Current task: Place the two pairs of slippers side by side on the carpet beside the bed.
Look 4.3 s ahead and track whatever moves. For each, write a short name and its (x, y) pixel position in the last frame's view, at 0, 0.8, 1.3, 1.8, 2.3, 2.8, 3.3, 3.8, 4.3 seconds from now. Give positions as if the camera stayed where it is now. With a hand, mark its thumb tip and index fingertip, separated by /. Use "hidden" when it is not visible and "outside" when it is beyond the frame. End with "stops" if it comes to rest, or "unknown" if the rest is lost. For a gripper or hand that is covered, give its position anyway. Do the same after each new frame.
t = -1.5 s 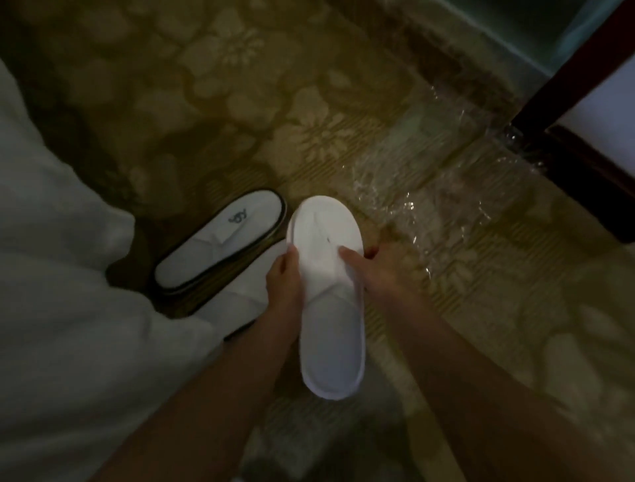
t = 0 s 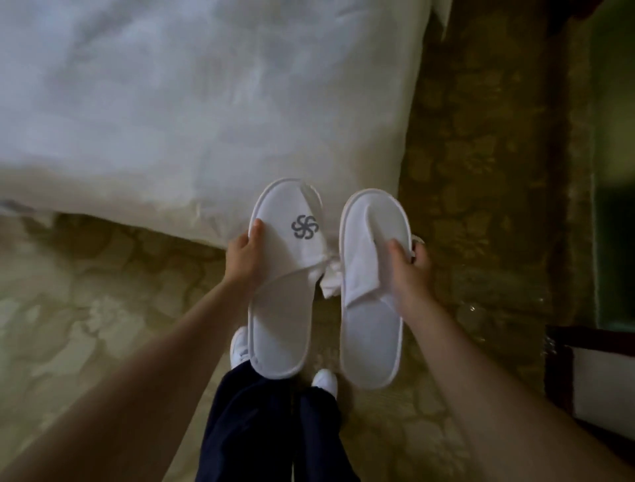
white slipper with flower logo: (285, 278) outside outside outside outside outside outside outside outside
white slipper with creased upper: (373, 288) (42, 358) outside outside outside outside outside outside outside
left hand: (254, 219)/(267, 233) outside outside outside outside outside outside outside outside
right hand: (391, 239)/(395, 238) (14, 300)/(50, 290) outside outside outside outside outside outside outside

